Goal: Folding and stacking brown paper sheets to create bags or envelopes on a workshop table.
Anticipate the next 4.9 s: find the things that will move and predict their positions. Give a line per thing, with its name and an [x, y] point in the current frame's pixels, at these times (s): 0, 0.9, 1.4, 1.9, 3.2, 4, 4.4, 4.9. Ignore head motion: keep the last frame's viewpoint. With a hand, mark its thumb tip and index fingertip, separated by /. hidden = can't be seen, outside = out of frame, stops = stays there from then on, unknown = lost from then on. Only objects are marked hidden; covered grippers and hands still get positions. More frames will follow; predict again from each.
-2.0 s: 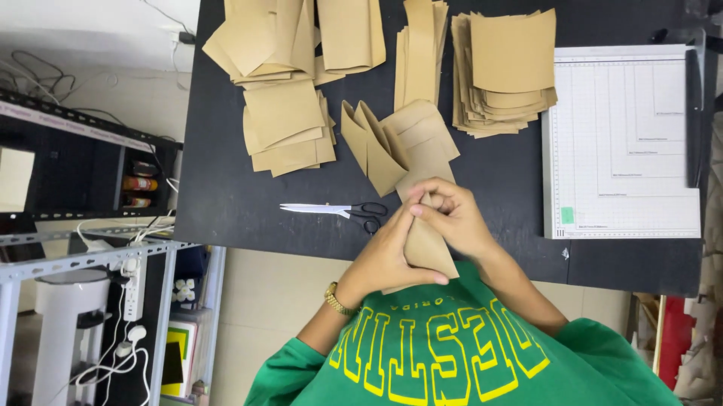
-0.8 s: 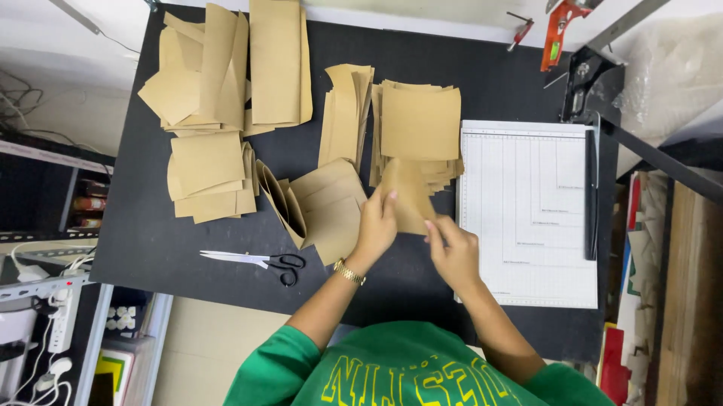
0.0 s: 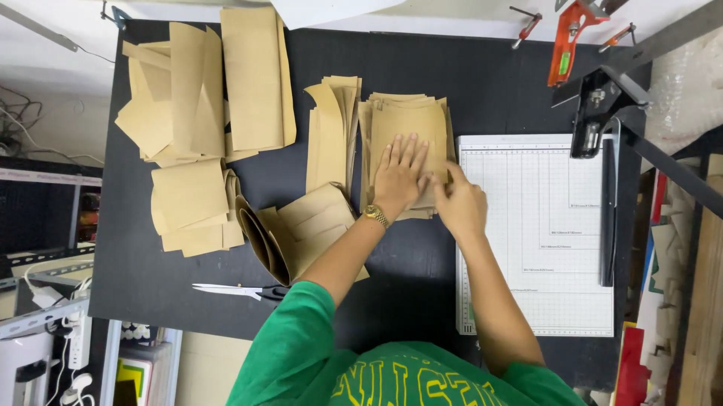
square brown paper sheet: [357, 272] [357, 272] [324, 274] [392, 129] [410, 160] stops
folded bundle of long brown paper sheets: [288, 233] [297, 225] [274, 239] [273, 246] [277, 305] [265, 244] [272, 243] [272, 243]
rectangular brown paper sheet: hidden hidden hidden hidden hidden [529, 302] [514, 363] [567, 361]
left hand: [429, 176]/[426, 145] [289, 256]/[281, 225] [224, 288]/[191, 265] [232, 289]/[204, 267] [157, 383]/[146, 358] [169, 275]/[170, 260] outside/[423, 355] [468, 379]/[473, 369]
right hand: [435, 179]/[443, 166] [400, 268]/[395, 259] [333, 262]/[319, 240] [428, 178]/[413, 170] [278, 321]/[255, 315] [467, 355]/[456, 351] [497, 405]/[500, 402] outside/[577, 405]

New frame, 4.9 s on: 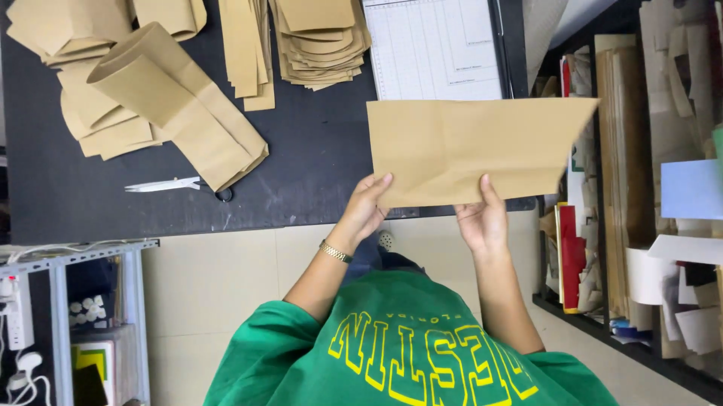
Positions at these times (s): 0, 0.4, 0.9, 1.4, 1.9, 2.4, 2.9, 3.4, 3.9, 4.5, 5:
rectangular brown paper sheet: [474, 151] [443, 143] [486, 138] [509, 95] [502, 23] [500, 13] [496, 11] [505, 3] stops
creased square brown paper piece: hidden hidden hidden hidden hidden hidden hidden hidden [531, 21] [528, 6] outside
black-handled paper cutter blade arm: outside outside outside outside outside [609, 9] [623, 10] [603, 74] [513, 141] [504, 142] [532, 117]
left hand: [389, 174]/[394, 171] [414, 153]/[429, 131] [486, 163]/[493, 138] [498, 111]/[495, 94] [474, 46]/[479, 10] [478, 34]/[485, 2] [477, 32]/[489, 3] [472, 22]/outside outside outside outside
right hand: [484, 174]/[481, 169] [471, 166]/[470, 167] [641, 65]/outside outside outside outside outside [714, 30]/outside [562, 171]/[570, 139] [536, 187]/[547, 154] [577, 166]/[578, 136]

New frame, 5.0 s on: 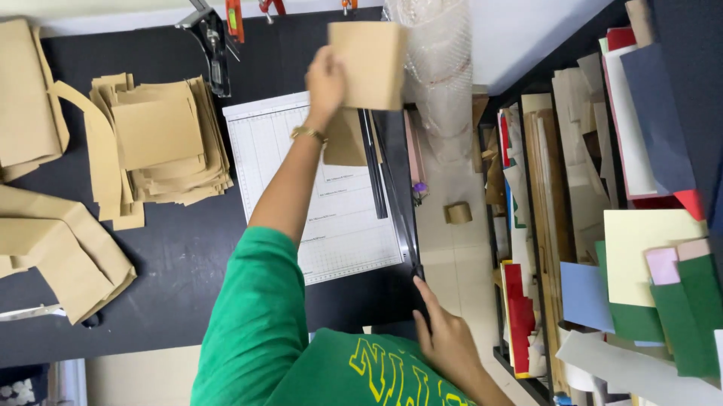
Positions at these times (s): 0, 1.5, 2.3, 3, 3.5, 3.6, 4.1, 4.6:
rectangular brown paper sheet: [343, 141] [304, 243] [305, 329] [353, 389] [298, 404] outside outside [289, 391]
creased square brown paper piece: [367, 65] [190, 298] [193, 303] stops
black-handled paper cutter blade arm: [404, 231] [290, 214] hidden hidden hidden hidden hidden hidden
left hand: [339, 66]/[343, 61] [175, 326]/[138, 312] outside/[209, 389] outside outside outside outside outside
right hand: [415, 316]/[418, 281] [231, 287]/[245, 265] [263, 377]/[245, 364] outside outside outside outside outside

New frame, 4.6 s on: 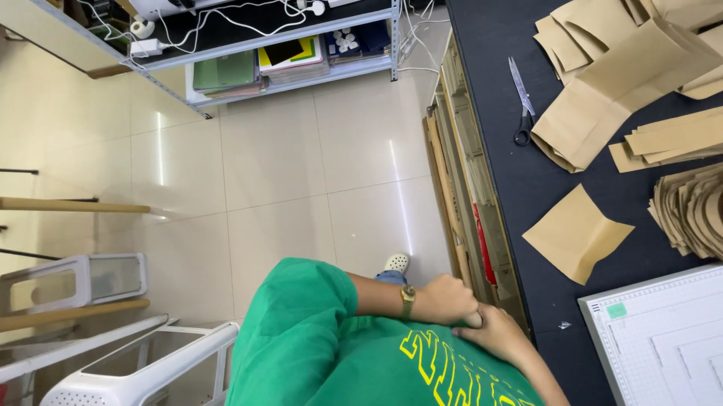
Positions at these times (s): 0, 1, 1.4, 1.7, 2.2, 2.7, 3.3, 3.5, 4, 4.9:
rectangular brown paper sheet: [473, 319] [510, 323] [507, 325] [509, 320] [503, 316] [499, 317] [495, 314] [489, 309] [475, 304] [539, 261]
left hand: [474, 314]/[459, 310] [504, 317]/[497, 317] [508, 326]/[491, 319] [509, 312]/[499, 312] [502, 319]/[491, 311] [501, 315]/[484, 311] [492, 310]/[480, 309] [484, 313]/[479, 308] [470, 302]/[462, 300] [534, 286]/[523, 266]
right hand: [454, 333]/[463, 316] [501, 330]/[511, 309] [501, 330]/[512, 331] [495, 324]/[507, 327] [501, 325]/[509, 322] [492, 320]/[503, 321] [482, 320]/[499, 322] [483, 315]/[495, 312] [469, 308]/[477, 310] [534, 284]/[569, 249]

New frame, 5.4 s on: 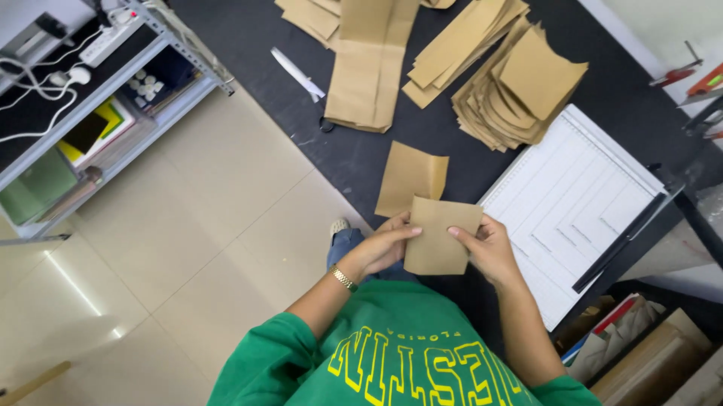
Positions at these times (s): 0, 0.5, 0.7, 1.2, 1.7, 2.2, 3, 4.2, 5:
rectangular brown paper sheet: [442, 236] [539, 98] [549, 65] [556, 56] [524, 83] [531, 77] stops
creased square brown paper piece: [411, 178] [411, 178] [411, 178] [411, 178] [411, 178] [411, 178] [411, 178] [421, 168] [418, 238]
left hand: [424, 227]/[429, 212] [511, 101]/[503, 75] [530, 61]/[519, 24] [535, 7]/outside [509, 81]/[526, 70] [521, 74]/[545, 58] [520, 77]/[537, 64] [388, 151]/[383, 134] [408, 232]/[399, 228]
right hand: [449, 228]/[455, 218] [581, 71]/[607, 31] [593, 32]/[612, 3] [542, 80]/[539, 66] [471, 112]/[501, 87] [506, 97]/[520, 89] [502, 119]/[517, 101] [456, 165]/[450, 161] [429, 237]/[416, 235]

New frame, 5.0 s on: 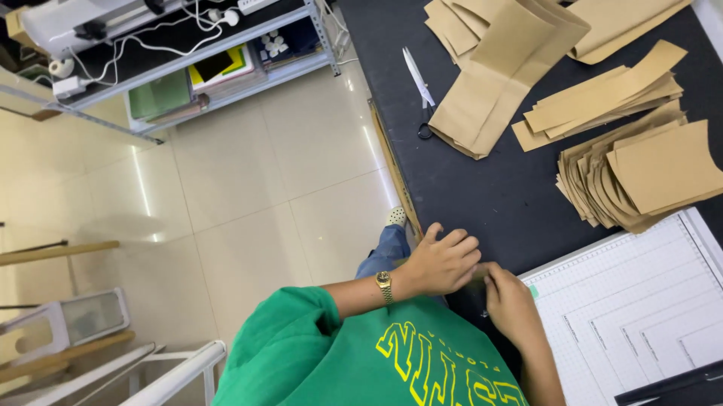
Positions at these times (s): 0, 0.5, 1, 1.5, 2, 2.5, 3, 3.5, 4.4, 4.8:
creased square brown paper piece: [477, 276] [454, 289] [455, 312] [446, 306] [455, 314] [456, 325] [467, 336] [452, 324] [443, 314] [455, 326]
left hand: [474, 266]/[467, 258] [458, 303]/[435, 280] [451, 296]/[449, 296] [434, 333]/[434, 307] [452, 299]/[444, 301] [440, 303]/[433, 319] [454, 299]/[450, 304] [436, 314]/[432, 315] [429, 333]/[440, 318] [440, 341]/[448, 318]
right hand: [490, 280]/[476, 272] [455, 301]/[474, 295] [436, 328]/[442, 317] [439, 323]/[456, 306] [440, 321]/[450, 311] [443, 338]/[447, 331] [453, 335]/[457, 319] [445, 340]/[437, 312] [434, 333]/[457, 313] [442, 343]/[466, 341]

